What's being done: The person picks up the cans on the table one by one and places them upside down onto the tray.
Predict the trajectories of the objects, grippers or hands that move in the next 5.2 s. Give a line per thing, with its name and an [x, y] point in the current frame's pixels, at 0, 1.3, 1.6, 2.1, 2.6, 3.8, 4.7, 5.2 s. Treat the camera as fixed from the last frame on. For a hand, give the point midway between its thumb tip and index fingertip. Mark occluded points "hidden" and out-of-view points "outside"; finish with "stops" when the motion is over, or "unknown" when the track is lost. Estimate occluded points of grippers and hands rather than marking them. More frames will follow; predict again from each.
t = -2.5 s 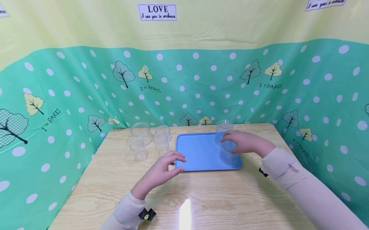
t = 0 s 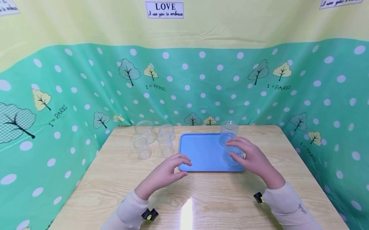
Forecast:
tall narrow clear plastic can: [166, 144] [166, 144] [166, 144] [166, 144] [168, 145] [169, 144] [171, 137] [172, 139]
left hand: [187, 171] [184, 161] [180, 155] [171, 143] [166, 141] [165, 143] [164, 135] [164, 136]
right hand: [226, 151] [224, 157] [224, 158] [223, 159] [225, 159] [225, 160] [226, 158] [227, 157]

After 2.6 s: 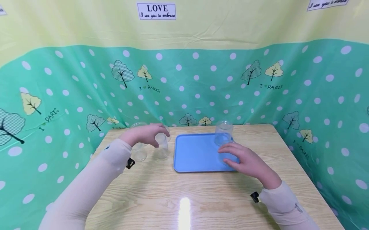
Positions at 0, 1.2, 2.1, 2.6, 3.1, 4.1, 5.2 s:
tall narrow clear plastic can: [162, 146] [163, 146] [165, 139] [166, 140] [164, 143] [176, 144] [192, 149]
left hand: [161, 143] [160, 144] [159, 137] [158, 138] [153, 141] [161, 147] [172, 153]

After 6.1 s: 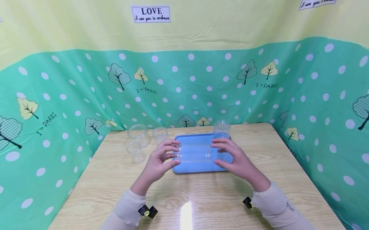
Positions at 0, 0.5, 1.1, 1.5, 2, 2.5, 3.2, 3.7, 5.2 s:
tall narrow clear plastic can: [195, 153] [197, 153] [198, 154] [198, 153] [198, 154] [198, 154] [197, 153] [197, 153] [203, 143]
right hand: [211, 156] [210, 157] [210, 157] [210, 157] [210, 158] [210, 158] [210, 158] [210, 157] [215, 146]

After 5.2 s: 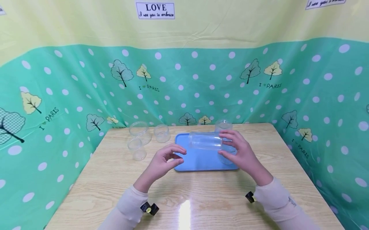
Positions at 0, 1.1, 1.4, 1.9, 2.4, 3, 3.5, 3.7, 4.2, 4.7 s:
tall narrow clear plastic can: [205, 142] [203, 127] [203, 126] [202, 126] [201, 129] [205, 132] stops
left hand: [181, 158] [186, 167] [185, 167] [186, 168] [187, 171] [187, 177] stops
right hand: [218, 146] [210, 126] [206, 125] [202, 123] [198, 126] [202, 127] stops

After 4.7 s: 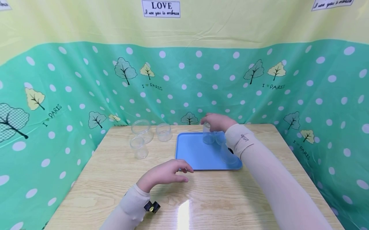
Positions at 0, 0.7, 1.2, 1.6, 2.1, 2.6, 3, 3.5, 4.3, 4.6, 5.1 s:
right hand: [205, 128] [204, 128] [205, 128] [204, 128] [202, 128] [202, 132] [202, 135] [204, 139] [208, 150] [207, 154] [208, 160]

